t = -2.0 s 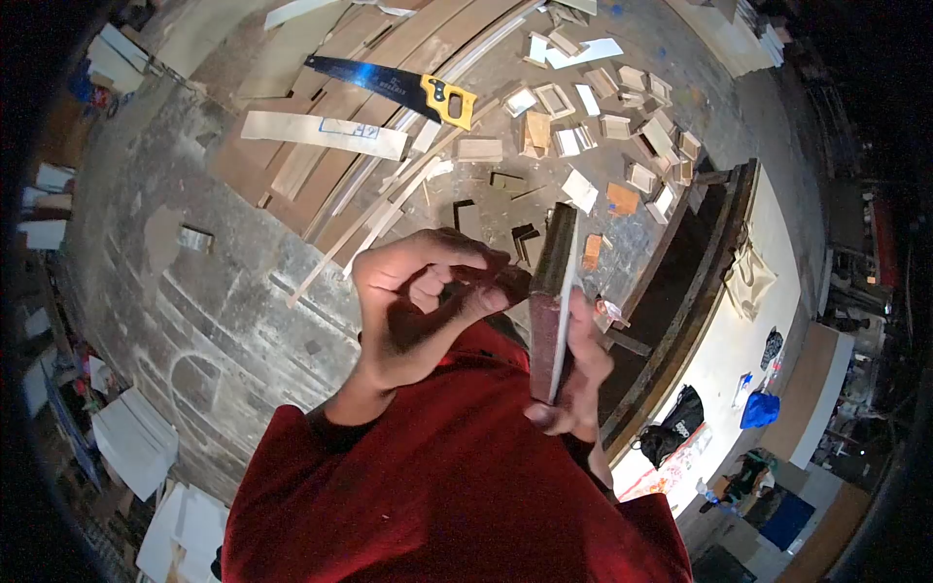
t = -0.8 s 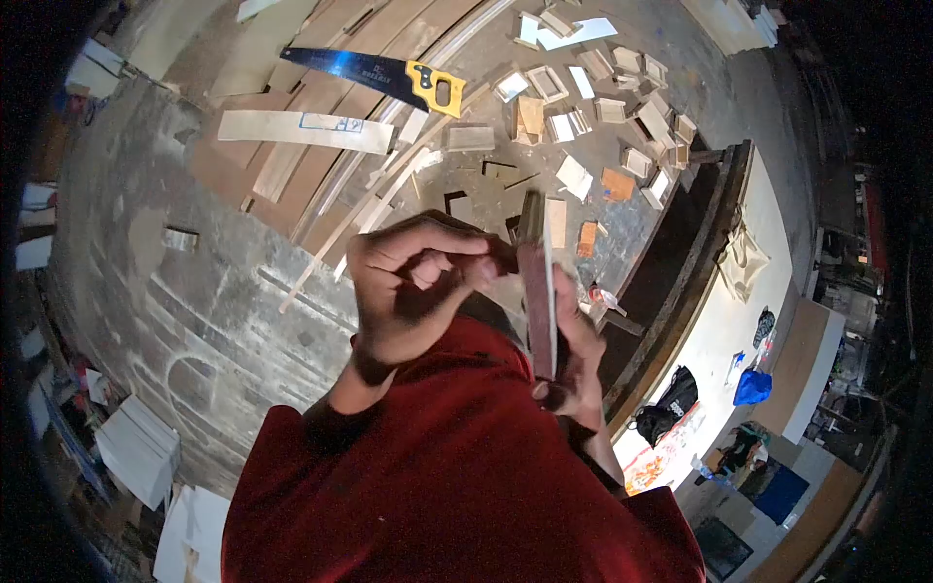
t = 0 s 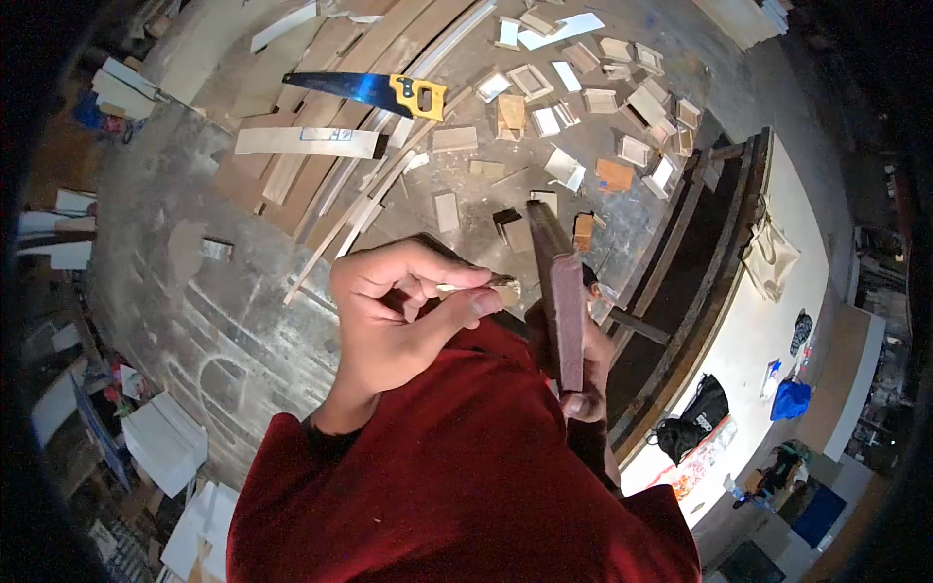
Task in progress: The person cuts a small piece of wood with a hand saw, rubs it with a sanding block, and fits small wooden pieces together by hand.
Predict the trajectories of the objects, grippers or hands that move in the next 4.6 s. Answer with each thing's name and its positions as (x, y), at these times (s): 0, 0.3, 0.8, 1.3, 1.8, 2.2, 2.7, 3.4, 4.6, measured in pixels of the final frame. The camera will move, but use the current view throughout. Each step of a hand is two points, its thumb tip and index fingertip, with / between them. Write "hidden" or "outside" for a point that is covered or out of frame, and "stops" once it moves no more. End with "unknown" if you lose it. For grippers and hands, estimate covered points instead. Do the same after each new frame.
white-backed sanding block: (558, 294) (640, 340) (693, 358) (697, 356) (689, 356) (729, 353) (740, 369) (714, 302) (405, 201)
small plywood piece: (488, 286) (593, 313) (674, 369) (713, 378) (711, 359) (721, 362) (709, 371) (665, 348) (337, 238)
left hand: (481, 295)/(475, 284) (600, 321)/(596, 310) (671, 371)/(671, 344) (705, 377)/(719, 336) (706, 359)/(707, 337) (714, 370)/(723, 353) (708, 363)/(708, 346) (666, 337)/(666, 327) (334, 231)/(330, 215)
right hand: (567, 399)/(554, 271) (605, 421)/(622, 309) (660, 412)/(680, 341) (673, 416)/(675, 334) (672, 395)/(659, 327) (712, 392)/(697, 313) (677, 421)/(714, 343) (661, 341)/(698, 278) (432, 233)/(421, 186)

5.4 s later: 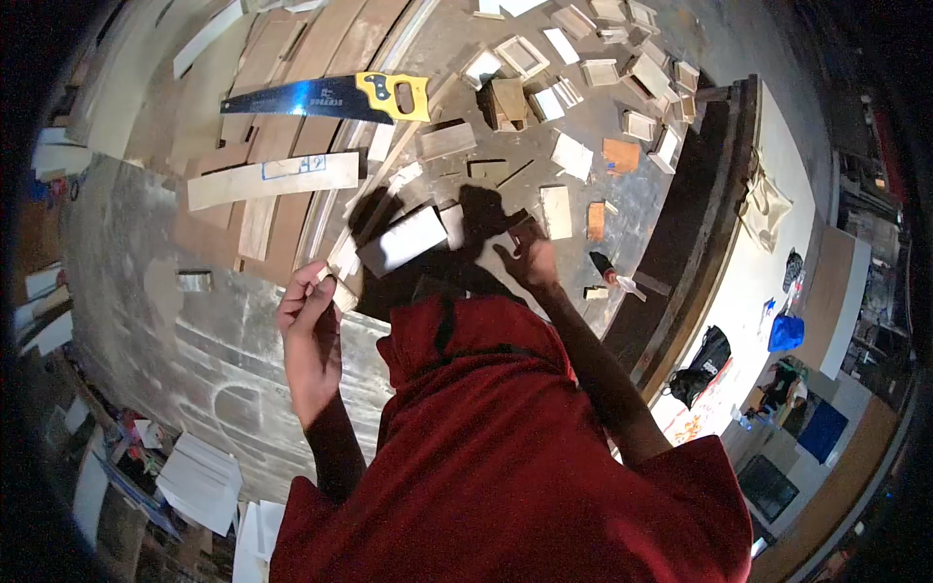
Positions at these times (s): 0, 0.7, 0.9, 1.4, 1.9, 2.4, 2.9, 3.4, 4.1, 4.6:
small plywood piece: (340, 290) (383, 272) (443, 263) (594, 324) (667, 374) (681, 355) (656, 342) (649, 343) (651, 336) (634, 341)
white-faced wooden panel: (453, 226) (495, 222) (531, 274) (593, 319) (638, 358) (646, 360) (632, 361) (646, 346) (648, 349) (642, 344)
left hand: (325, 281)/(321, 263) (383, 273)/(376, 249) (439, 272)/(423, 248) (573, 353)/(588, 324) (649, 402)/(666, 378) (668, 375)/(677, 349) (640, 360)/(636, 349) (646, 357)/(655, 321) (650, 342)/(655, 314) (630, 355)/(632, 312)
right hand: (498, 248)/(510, 230) (503, 258)/(508, 218) (548, 325)/(555, 260) (611, 375)/(632, 305) (658, 409)/(660, 350) (696, 361)/(655, 365) (694, 362)/(660, 378) (682, 363)/(673, 332) (649, 393)/(672, 337) (644, 388)/(664, 332)

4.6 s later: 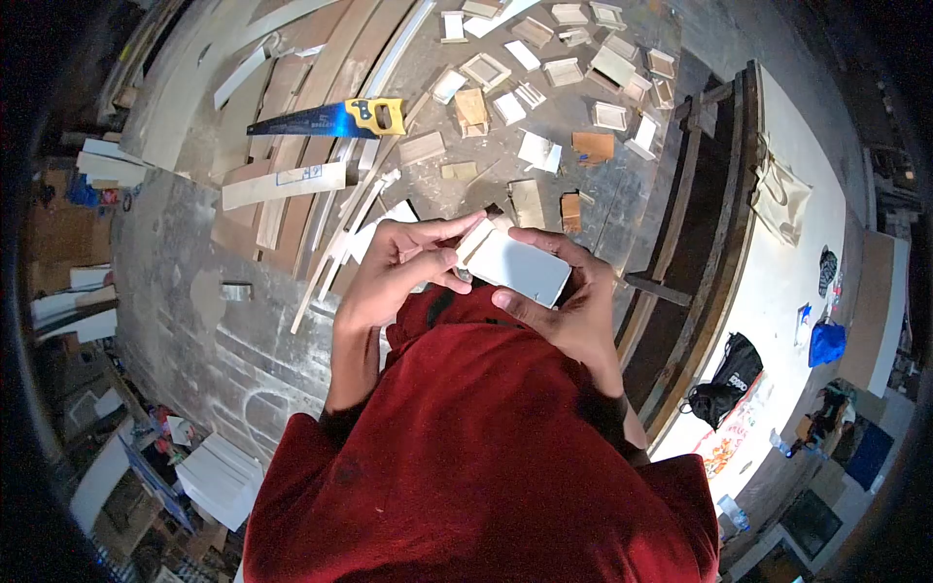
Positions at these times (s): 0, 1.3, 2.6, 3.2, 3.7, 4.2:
small plywood piece: (474, 242) (441, 254) (431, 260) (413, 252) (396, 253) (386, 254)
white-faced wooden panel: (519, 267) (475, 273) (455, 264) (440, 258) (420, 254) (419, 254)
left hand: (457, 248)/(475, 218) (434, 275)/(435, 223) (427, 274)/(434, 238) (409, 276)/(421, 227) (394, 277)/(404, 226) (387, 271)/(388, 231)
right hand: (498, 297)/(515, 236) (469, 298)/(476, 247) (453, 290)/(463, 258) (438, 294)/(448, 249) (416, 291)/(431, 245) (416, 278)/(432, 249)

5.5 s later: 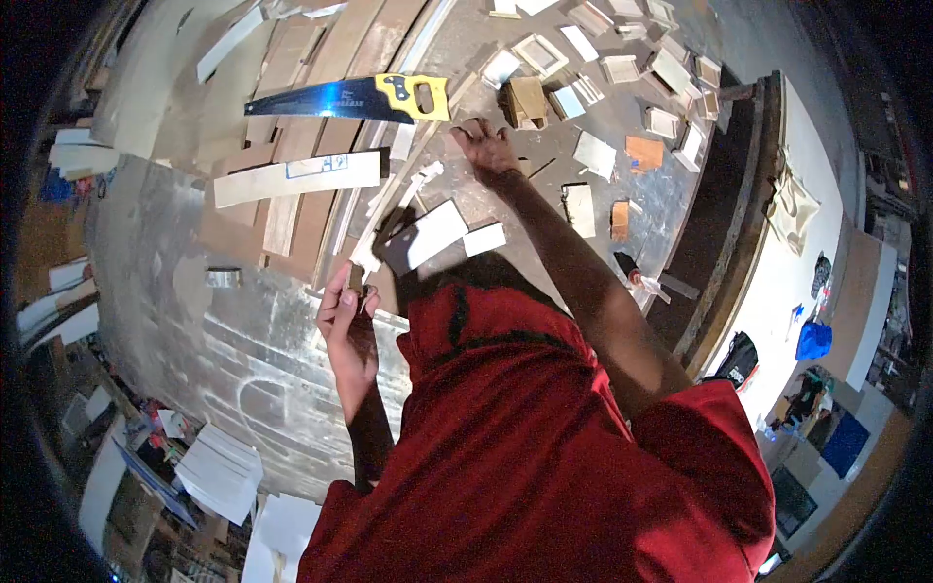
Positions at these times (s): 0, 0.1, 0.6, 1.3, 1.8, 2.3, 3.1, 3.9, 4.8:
small plywood piece: (356, 280) (352, 283) (379, 273) (440, 289) (368, 300) (379, 312) (495, 361) (574, 398) (632, 426)
white-faced wooden panel: (484, 239) (484, 239) (484, 239) (484, 239) (484, 239) (484, 239) (547, 377) (616, 413) (667, 439)
plain rectangular wooden panel: (474, 140) (471, 141) (492, 227) (502, 309) (474, 138) (483, 149) stops
left hand: (345, 292)/(348, 264) (341, 295)/(344, 267) (372, 278)/(366, 241) (439, 325)/(436, 253) (363, 323)/(357, 275) (383, 341)/(363, 291) (496, 392)/(487, 320) (570, 423)/(562, 375) (623, 449)/(618, 426)
right hand: (474, 152)/(457, 127) (474, 149)/(459, 126) (513, 197)/(483, 202) (505, 294)/(484, 271) (476, 148)/(477, 133) (471, 216)/(467, 197) (528, 392)/(537, 347) (590, 430)/(608, 385) (638, 456)/(660, 411)

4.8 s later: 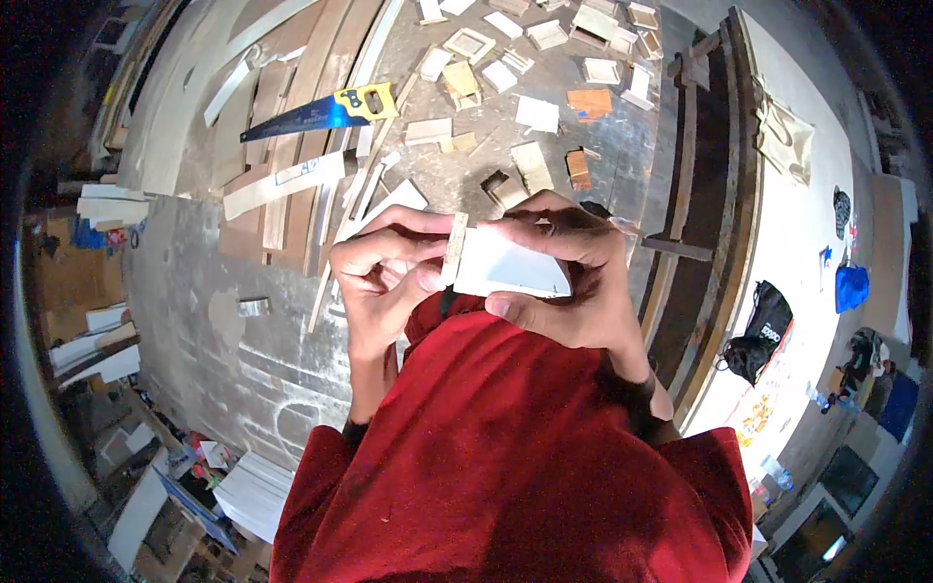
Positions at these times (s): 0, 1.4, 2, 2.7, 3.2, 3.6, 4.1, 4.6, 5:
small plywood piece: (453, 248) (436, 245) (430, 242) (445, 214) (434, 199) (381, 200) (386, 203) (507, 216) (600, 252)
white-faced wooden panel: (513, 265) (505, 256) (496, 256) (494, 229) (474, 212) (497, 240) (512, 231) (529, 227) (529, 227)
left hand: (443, 274)/(440, 251) (424, 282)/(418, 210) (417, 280)/(415, 214) (428, 242)/(437, 190) (426, 221)/(437, 164) (352, 218)/(393, 174) (372, 229)/(383, 173) (500, 242)/(512, 186) (595, 253)/(599, 225)
right hand: (498, 307)/(493, 232) (485, 306)/(505, 219) (478, 304)/(496, 224) (480, 265)/(497, 210) (462, 242)/(479, 200) (496, 252)/(502, 230) (515, 244)/(520, 217) (519, 235)/(512, 235) (605, 271)/(609, 266)

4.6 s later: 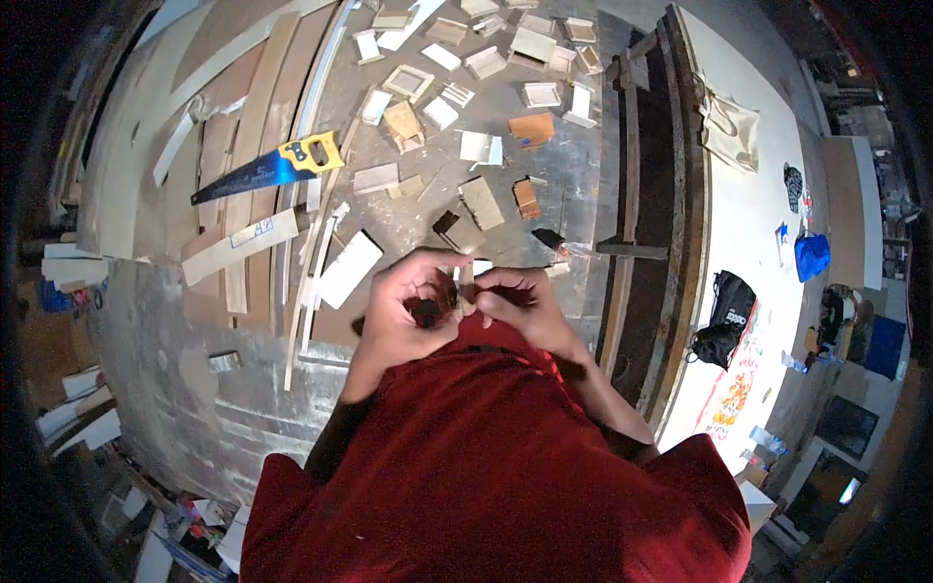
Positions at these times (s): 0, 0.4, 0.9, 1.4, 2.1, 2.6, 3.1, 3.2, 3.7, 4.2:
small plywood piece: (465, 284) (558, 303) (542, 310) (550, 310) (547, 295) (509, 280) (539, 284) (556, 285) (604, 315) (635, 320)
thin wooden glue stick: (577, 251) (577, 251) (590, 251) (587, 249) (583, 254) (578, 249) (611, 243) (621, 250) (638, 287) (656, 307)
left hand: (462, 312)/(467, 258) (552, 304)/(554, 278) (537, 308)/(532, 290) (547, 311)/(540, 292) (545, 293)/(534, 275) (506, 280)/(499, 258) (536, 280)/(529, 260) (552, 283)/(544, 262) (600, 314)/(594, 292) (625, 330)/(623, 301)
right hand: (479, 300)/(472, 299) (564, 321)/(567, 314) (599, 267)/(607, 245) (601, 256)/(601, 249) (601, 254)/(603, 250) (600, 258)/(599, 247) (639, 248)/(633, 248) (656, 249)/(649, 249) (680, 292)/(669, 271) (703, 312)/(688, 291)

